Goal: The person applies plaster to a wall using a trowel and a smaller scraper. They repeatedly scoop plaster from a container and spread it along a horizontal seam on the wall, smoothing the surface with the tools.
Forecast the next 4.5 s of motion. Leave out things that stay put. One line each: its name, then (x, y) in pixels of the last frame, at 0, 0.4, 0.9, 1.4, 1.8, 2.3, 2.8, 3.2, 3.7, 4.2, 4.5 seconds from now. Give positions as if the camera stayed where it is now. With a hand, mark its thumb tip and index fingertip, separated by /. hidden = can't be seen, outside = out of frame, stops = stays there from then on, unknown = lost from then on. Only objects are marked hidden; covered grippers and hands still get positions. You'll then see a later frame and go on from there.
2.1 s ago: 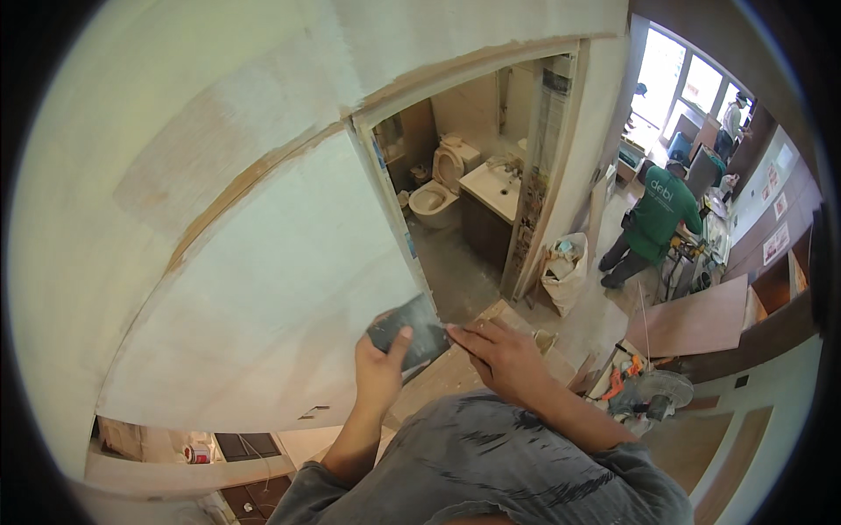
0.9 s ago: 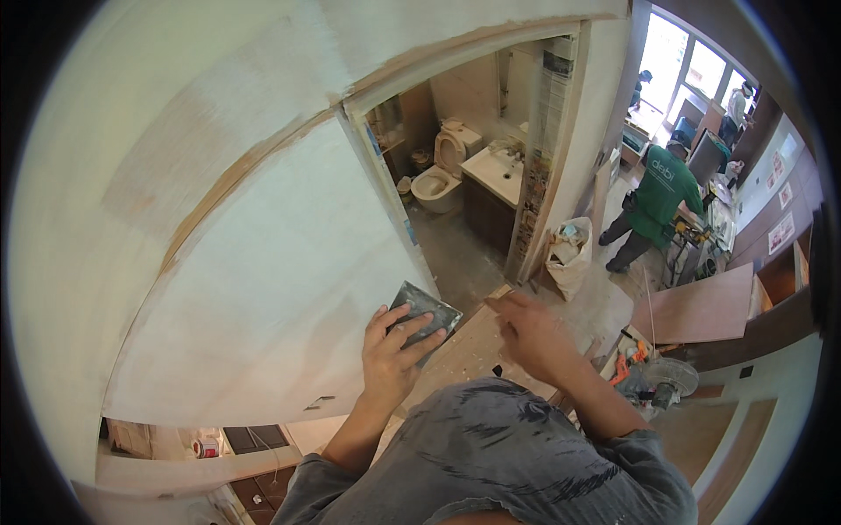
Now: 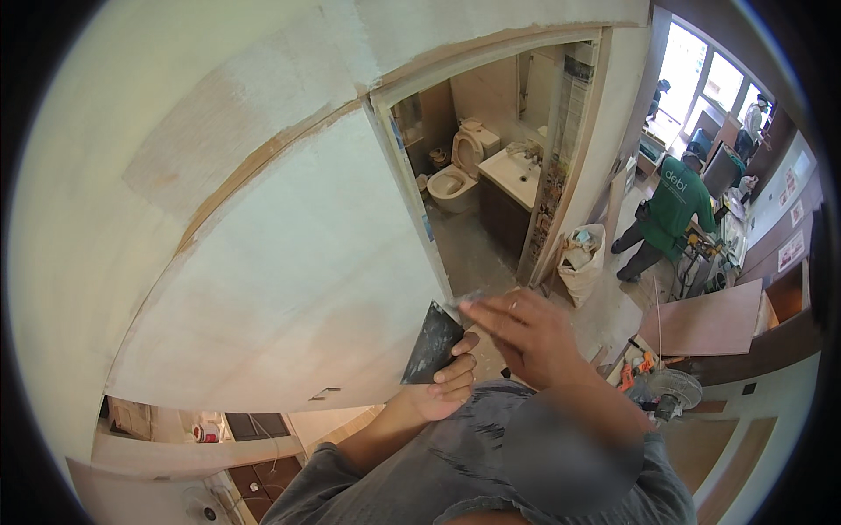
flat metal scraper blade: (432, 345) (430, 344) (486, 363) (436, 307) (462, 318) (466, 329) (472, 330) (465, 323) (466, 328) (466, 320) (454, 318)
flat metal scraper blade: (470, 304) (488, 322) (523, 293) (541, 293) (512, 298) (504, 305) (507, 341) (513, 306) (506, 334) (506, 333) (515, 300)
left hand: (455, 344)/(455, 352) (427, 333)/(440, 347) (477, 341)/(496, 339) (433, 300)/(433, 294) (465, 312)/(462, 296) (469, 324)/(468, 302) (473, 323)/(475, 300) (466, 316)/(465, 293) (471, 322)/(474, 299) (473, 316)/(476, 297) (456, 313)/(452, 292)
right hand: (496, 332)/(468, 302) (508, 338)/(479, 320) (540, 269)/(513, 278) (546, 288)/(538, 277) (510, 301)/(519, 287) (495, 317)/(504, 296) (497, 323)/(508, 319) (496, 314)/(507, 300) (498, 319)/(507, 315) (498, 321)/(506, 318) (499, 314)/(510, 291)

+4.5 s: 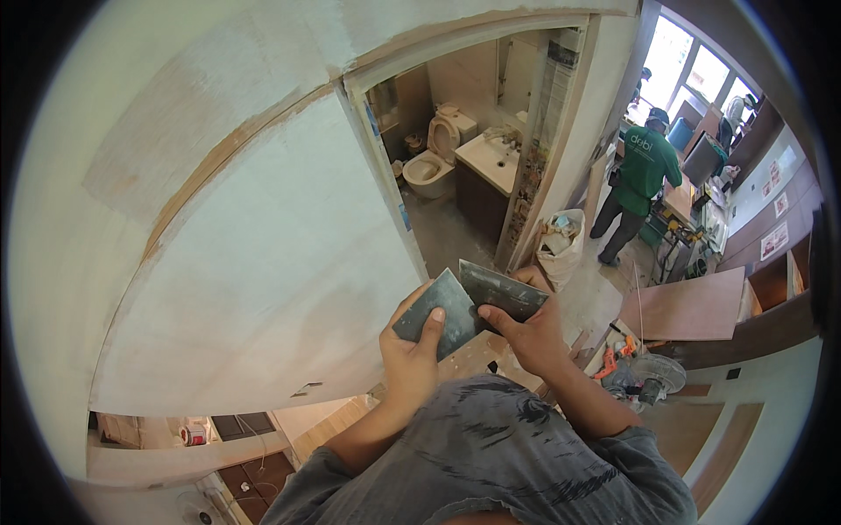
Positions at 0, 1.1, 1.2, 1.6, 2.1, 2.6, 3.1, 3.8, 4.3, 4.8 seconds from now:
flat metal scraper blade: (438, 315) (451, 324) (458, 329) (436, 306) (441, 308) (436, 303) (414, 295) (446, 348) (405, 314) (408, 338)
flat metal scraper blade: (501, 294) (499, 312) (501, 321) (503, 296) (507, 306) (501, 320) (499, 314) (483, 269) (494, 297) (401, 289)
left hand: (440, 310)/(435, 287) (456, 318)/(456, 293) (462, 320)/(462, 296) (434, 298)/(425, 274) (442, 300)/(439, 274) (434, 296)/(433, 274) (409, 289)/(408, 281) (438, 315)/(453, 335) (386, 294)/(414, 298) (378, 314)/(409, 307)
right hand: (484, 309)/(495, 285) (489, 322)/(491, 309) (491, 327)/(498, 318) (487, 306)/(487, 283) (492, 314)/(485, 284) (494, 333)/(497, 318) (494, 320)/(491, 307) (490, 277)/(495, 265) (499, 283)/(492, 276) (506, 298)/(509, 293)

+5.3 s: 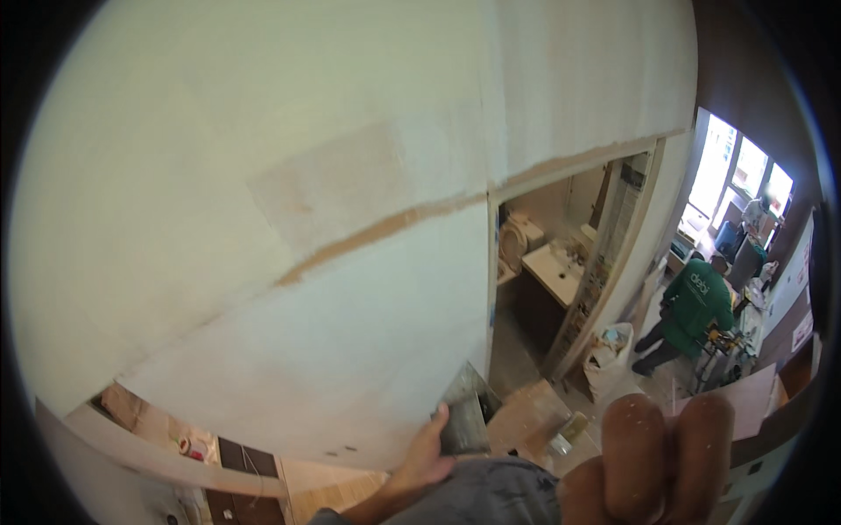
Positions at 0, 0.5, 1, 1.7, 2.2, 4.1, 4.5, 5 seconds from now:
flat metal scraper blade: (464, 428) (461, 412) (486, 411) (554, 393) (550, 423) (536, 429) (539, 424) (554, 431)
flat metal scraper blade: (469, 388) (470, 377) (494, 371) (559, 355) (557, 393) (560, 448) (564, 452) hidden
long wooden stirring stick: hidden hidden hidden hidden (599, 395) (567, 430) (571, 431) (581, 435)
left hand: (437, 404)/(460, 404) (447, 394)/(469, 394) (467, 383)/(485, 391) (533, 375)/(546, 378) (545, 399)/(547, 409) (537, 425)/(536, 426) (540, 419)/(539, 421) (556, 421)/(553, 425)
right hand: outside outside/(696, 473) outside/(772, 440) (600, 350)/(585, 346) (573, 401)/(565, 399) (567, 428)/(568, 429) (574, 431)/(573, 434) (587, 447)/(587, 446)

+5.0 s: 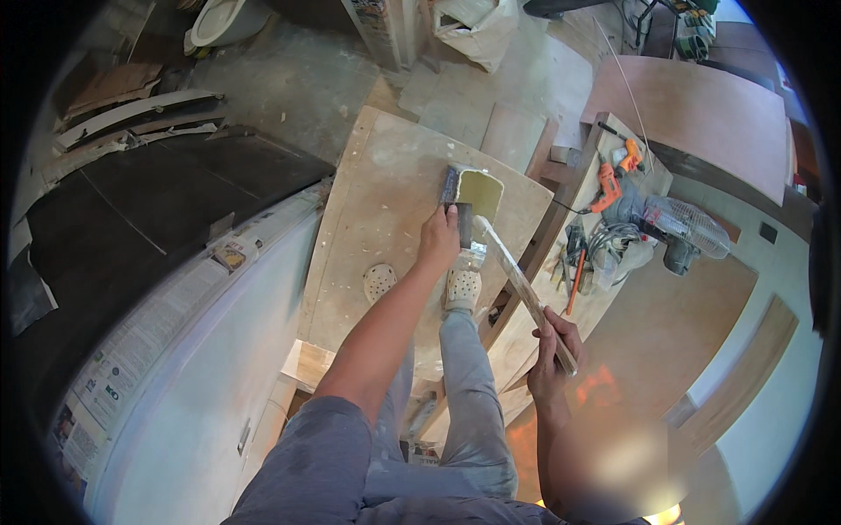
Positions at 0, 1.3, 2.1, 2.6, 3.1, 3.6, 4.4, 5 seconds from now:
flat metal scraper blade: (459, 224) (443, 241) hidden hidden hidden hidden outside outside
flat metal scraper blade: hidden (516, 315) (581, 443) hidden hidden hidden hidden hidden
long wooden stirring stick: (526, 294) (518, 253) (521, 403) hidden hidden hidden hidden hidden
left hand: (453, 208)/(452, 208) (427, 225)/(433, 230) unknown
right hand: (547, 323)/(546, 310) (530, 266)/(529, 259) (604, 453)/(600, 416) unknown

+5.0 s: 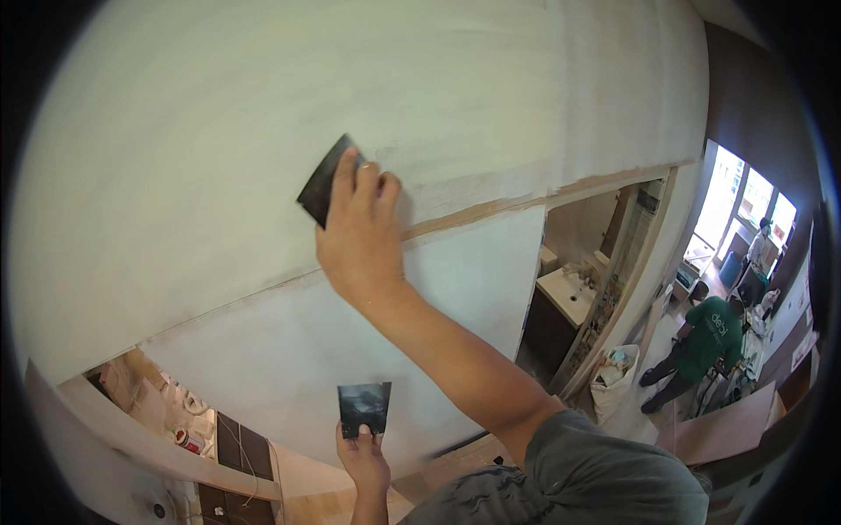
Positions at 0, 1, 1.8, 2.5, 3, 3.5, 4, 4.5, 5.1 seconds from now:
flat metal scraper blade: (364, 408) (430, 366) (375, 416) (352, 425) (343, 411) (391, 393) (391, 371) (359, 420) (348, 427)
flat metal scraper blade: (330, 182) (476, 341) (560, 124) (409, 143) (281, 264) (435, 368) (460, 374) (558, 169) (452, 189)
left hand: (361, 425)/(354, 412) (425, 406)/(430, 381) (375, 434)/(374, 403) (353, 439)/(347, 409) (329, 419)/(324, 395) (360, 401)/(368, 359) (379, 400)/(410, 374) (361, 433)/(356, 405) (350, 439)/(342, 412)
right hand: (331, 218)/(356, 157) (491, 347)/(473, 340) (562, 139)/(562, 116) (404, 179)/(437, 127) (315, 290)/(290, 243) (446, 376)/(420, 355) (473, 378)/(455, 363) (563, 183)/(560, 163) (443, 221)/(477, 174)

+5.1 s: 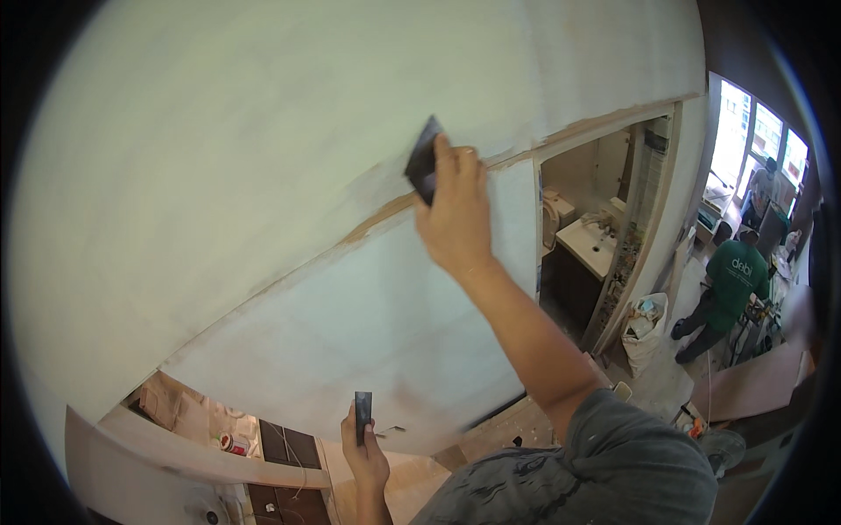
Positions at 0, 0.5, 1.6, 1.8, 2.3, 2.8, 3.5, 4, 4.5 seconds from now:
flat metal scraper blade: (363, 416) (342, 401) (381, 398) (391, 410) (378, 419) (373, 419) (349, 406) (353, 410) (339, 428)
flat metal scraper blade: (424, 160) (293, 268) (521, 197) (553, 118) (507, 120) (357, 189) (402, 431) (549, 109) (430, 127)
left hand: (366, 427)/(354, 403) (333, 409)/(333, 391) (376, 424)/(386, 400) (387, 429)/(392, 403) (375, 435)/(378, 409) (370, 430)/(374, 405) (339, 423)/(351, 397) (338, 424)/(348, 398) (327, 438)/(336, 415)
right hand: (421, 196)/(448, 140) (314, 297)/(293, 249) (517, 221)/(517, 209) (559, 139)/(554, 109) (500, 147)/(521, 107) (370, 231)/(379, 162) (403, 429)/(357, 437) (549, 138)/(558, 97) (431, 164)/(455, 113)

